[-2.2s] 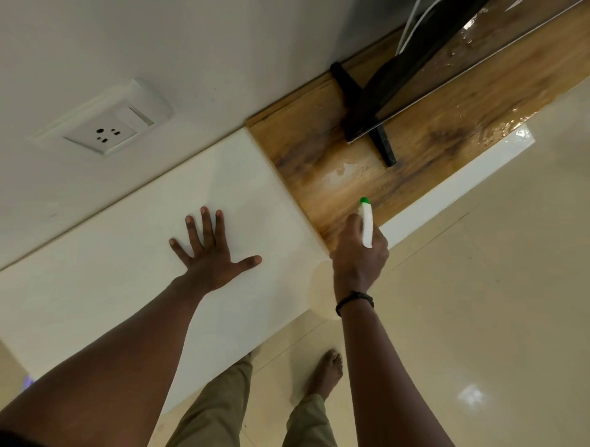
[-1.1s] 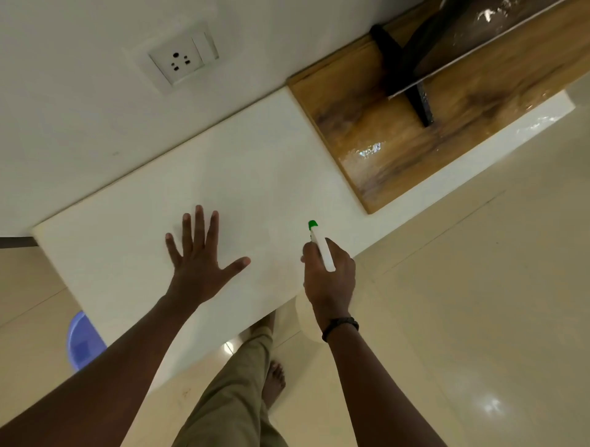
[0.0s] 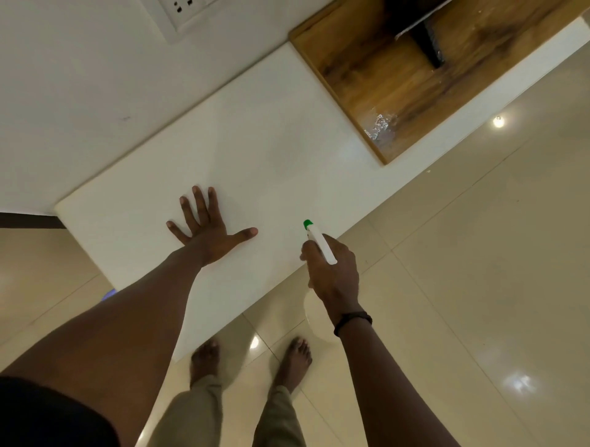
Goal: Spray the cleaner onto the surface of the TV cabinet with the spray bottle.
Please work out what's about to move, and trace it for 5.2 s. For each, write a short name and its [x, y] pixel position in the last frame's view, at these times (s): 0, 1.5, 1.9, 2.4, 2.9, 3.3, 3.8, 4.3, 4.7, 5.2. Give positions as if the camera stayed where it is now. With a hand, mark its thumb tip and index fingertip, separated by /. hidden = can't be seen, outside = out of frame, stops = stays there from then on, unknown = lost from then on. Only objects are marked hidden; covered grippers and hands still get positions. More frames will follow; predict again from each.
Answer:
white spray bottle with green nozzle: [326, 253] [120, 400] outside outside outside [267, 432] [313, 412] [357, 377] [392, 347] [428, 317]
left hand: [260, 229]/[211, 189] [77, 288]/[101, 252] [88, 292]/[104, 256] [172, 307]/[156, 268] [216, 329]/[200, 282] [216, 329]/[202, 279] [298, 278]/[277, 229] [311, 259]/[281, 217] [308, 256]/[278, 215] [305, 253]/[274, 212]
right hand: [306, 243]/[308, 259] [102, 385]/[109, 400] [159, 430]/outside [199, 429]/[198, 431] [239, 435]/[234, 431] [259, 420]/[254, 424] [303, 399]/[296, 403] [346, 368]/[337, 374] [380, 339]/[374, 348] [415, 308]/[407, 315]

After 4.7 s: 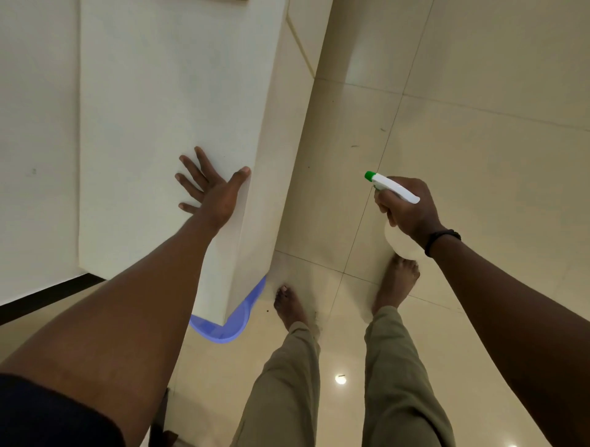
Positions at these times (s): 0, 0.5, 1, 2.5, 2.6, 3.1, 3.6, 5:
white spray bottle with green nozzle: [403, 194] [420, 128] [447, 73] outside outside outside outside outside
left hand: [249, 168]/[200, 152] [249, 167]/[198, 153] [255, 128]/[206, 109] outside outside outside outside outside
right hand: [383, 195]/[383, 209] [396, 130]/[393, 146] [419, 68]/[406, 83] outside outside outside outside outside

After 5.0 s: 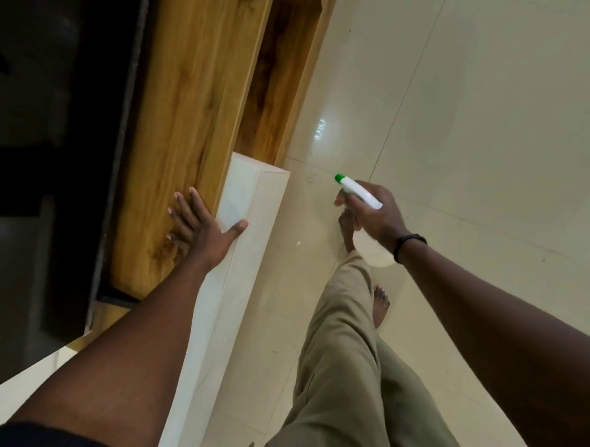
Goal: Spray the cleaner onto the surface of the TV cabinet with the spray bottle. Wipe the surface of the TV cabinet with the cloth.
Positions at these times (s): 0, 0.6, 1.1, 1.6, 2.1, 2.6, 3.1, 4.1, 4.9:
white spray bottle with green nozzle: [368, 198] [355, 131] [476, 10] hidden hidden hidden hidden outside outside
left hand: [252, 223]/[191, 192] [263, 166]/[205, 130] [305, 79]/[255, 44] unknown
right hand: [349, 196]/[341, 204] [338, 134]/[348, 150] outside/[467, 16] unknown

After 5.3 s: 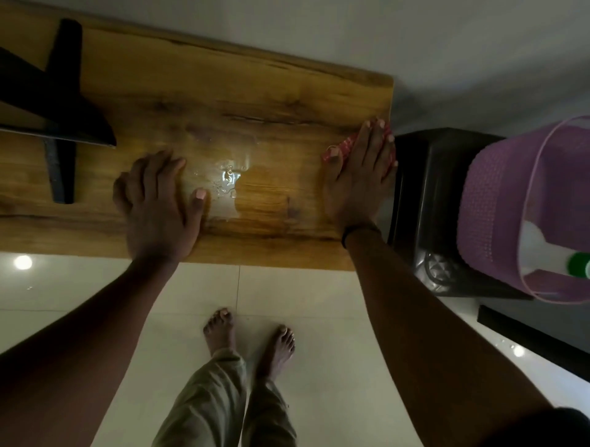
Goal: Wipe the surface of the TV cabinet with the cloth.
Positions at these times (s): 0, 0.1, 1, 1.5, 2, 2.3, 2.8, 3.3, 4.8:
red checked cloth: [360, 150] [361, 132] [308, 112] [316, 214] [309, 232] [294, 185] [274, 136] [251, 78] [206, 122]
right hand: [342, 151]/[372, 126] [343, 137]/[373, 110] [285, 139]/[298, 90] [292, 236]/[309, 190] [293, 230]/[323, 202] [281, 180]/[314, 160] unknown

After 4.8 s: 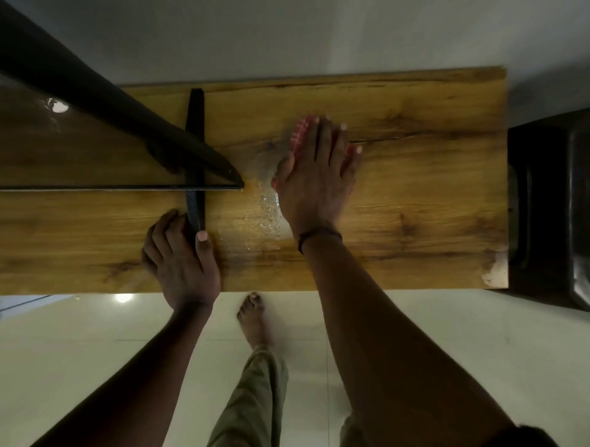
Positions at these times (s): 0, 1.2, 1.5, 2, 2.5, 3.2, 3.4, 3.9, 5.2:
red checked cloth: [312, 152] [252, 220] [243, 270] [286, 254] [287, 212] [251, 243] [311, 249] [298, 177] [348, 107]
left hand: [196, 231]/[179, 219] [192, 233]/[182, 220] [188, 234]/[183, 220] [191, 232]/[181, 218] [193, 233]/[181, 220] [196, 232]/[182, 220] [194, 232]/[180, 220] [198, 230]/[181, 219] [244, 221]/[214, 215]
right hand: [294, 151]/[321, 122] [233, 242]/[230, 205] [231, 306]/[223, 251] [297, 237]/[301, 212] [276, 219]/[281, 178] [240, 252]/[243, 214] [310, 249]/[315, 213] [291, 177]/[304, 142] [332, 120]/[352, 86]

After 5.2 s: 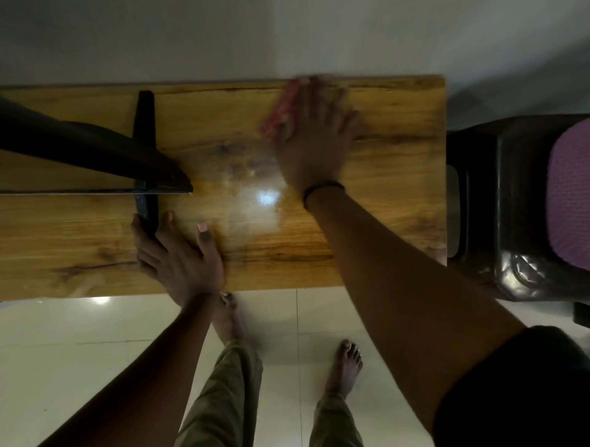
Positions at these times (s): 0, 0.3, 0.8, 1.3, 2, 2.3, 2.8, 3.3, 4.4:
red checked cloth: [297, 112] [306, 129] [310, 221] [196, 240] [152, 278] [124, 289] [104, 232] [106, 201] [23, 233]
left hand: [196, 224]/[168, 217] [191, 224]/[167, 217] [192, 228]/[168, 217] [82, 272]/[58, 241] [29, 266]/[15, 226] [60, 266]/[31, 228] [58, 263]/[33, 225] [60, 261]/[26, 225] [81, 344]/[83, 328]
right hand: [279, 125]/[301, 92] [301, 136]/[308, 103] [291, 224]/[316, 192] [192, 248]/[201, 211] [146, 283]/[170, 250] [114, 298]/[118, 261] [97, 234]/[116, 200] [85, 211]/[107, 181] [22, 263]/[20, 226]

